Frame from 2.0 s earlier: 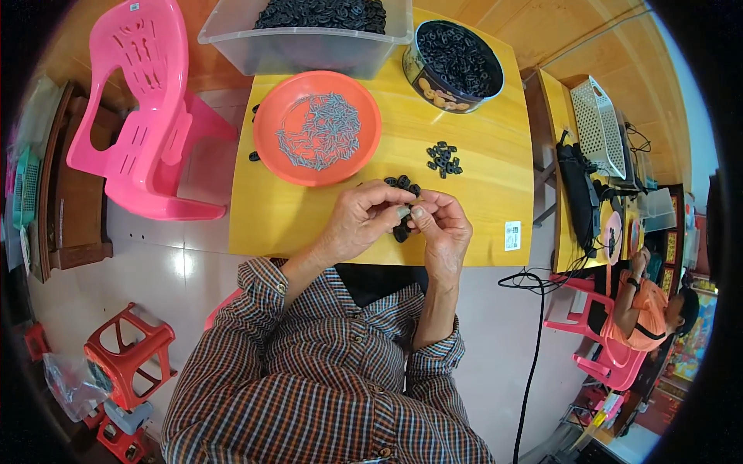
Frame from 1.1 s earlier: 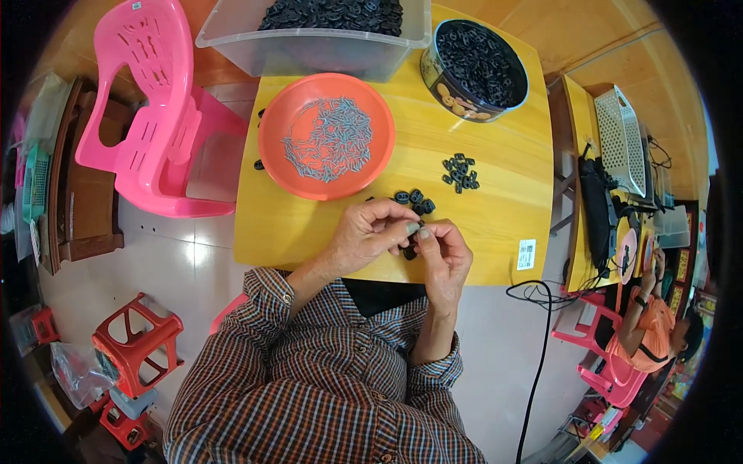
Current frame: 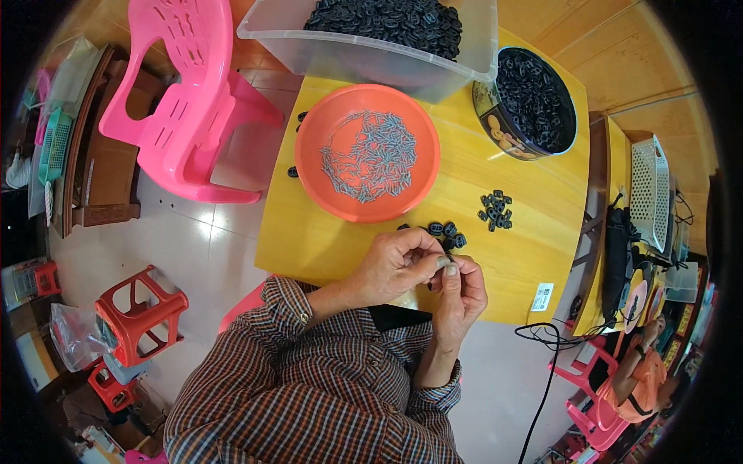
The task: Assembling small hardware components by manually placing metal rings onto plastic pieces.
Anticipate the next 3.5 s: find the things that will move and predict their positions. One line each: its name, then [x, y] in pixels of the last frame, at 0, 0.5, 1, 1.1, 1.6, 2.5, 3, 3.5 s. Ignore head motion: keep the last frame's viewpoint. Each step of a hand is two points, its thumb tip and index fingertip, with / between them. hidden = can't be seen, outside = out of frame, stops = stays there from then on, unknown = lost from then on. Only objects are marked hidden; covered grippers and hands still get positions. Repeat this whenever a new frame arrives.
black oval plastic piece: [449, 259] [451, 261] [448, 257] [449, 258] [446, 256] [455, 256] [457, 258] [466, 259]
left hand: [442, 261]/[442, 259] [400, 224]/[404, 219] [385, 214]/[388, 195] [385, 215]/[390, 197] [386, 218]/[389, 204] [389, 212]/[392, 206] [438, 247]/[439, 241] [449, 245]/[457, 240]
right hand: [451, 266]/[448, 263] [454, 266]/[452, 265] [452, 264]/[450, 263] [454, 264]/[452, 263] [450, 264]/[450, 264] [457, 263]/[456, 264] [459, 264]/[457, 264] [468, 266]/[465, 263]

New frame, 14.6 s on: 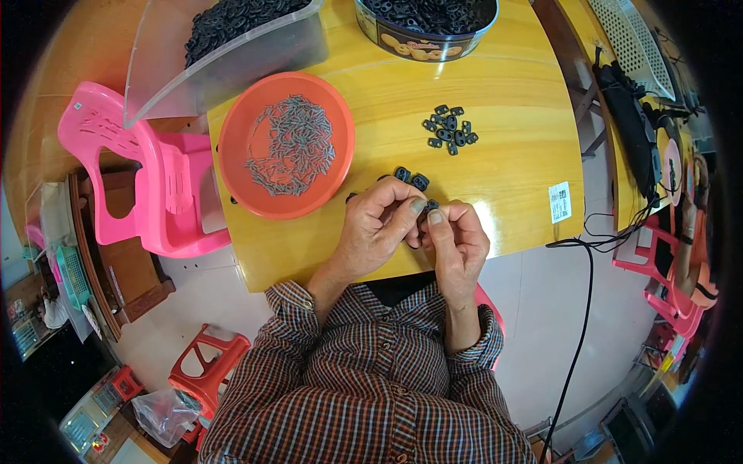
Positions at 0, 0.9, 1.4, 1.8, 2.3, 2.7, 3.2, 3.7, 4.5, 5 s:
black oval plastic piece: [432, 206] [431, 207] [431, 207] [431, 205] [435, 203] [439, 200] [455, 196] [487, 186] [481, 170] [481, 167]
left hand: [418, 204]/[420, 205] [418, 205]/[420, 208] [417, 202]/[417, 202] [417, 200]/[417, 201] [419, 198]/[423, 203] [422, 200]/[428, 204] [426, 202]/[426, 200] [418, 158]/[421, 151] [436, 155]/[441, 142] [427, 164]/[428, 139]
right hand: [436, 215]/[435, 219] [436, 215]/[435, 223] [436, 214]/[434, 221] [437, 212]/[432, 220] [441, 209]/[436, 217] [447, 205]/[441, 213] [464, 203]/[458, 211] [495, 192]/[487, 200] [487, 174]/[482, 184] [486, 172]/[480, 180]

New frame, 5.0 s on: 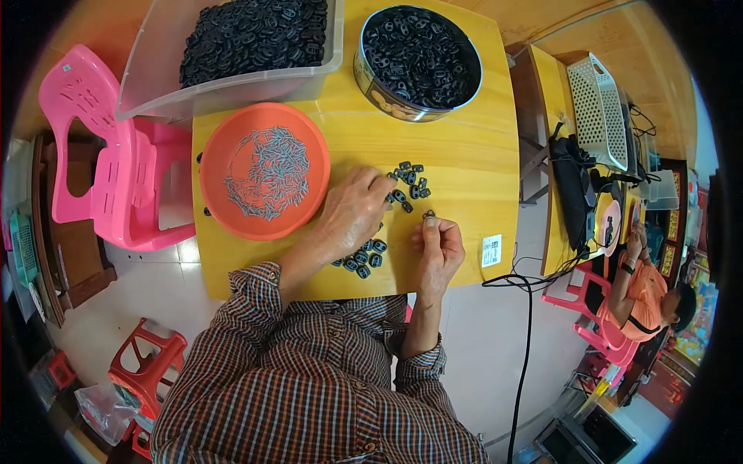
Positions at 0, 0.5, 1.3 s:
left hand: [385, 206]/[390, 185] [378, 220]/[378, 208] [396, 204]/[400, 190]

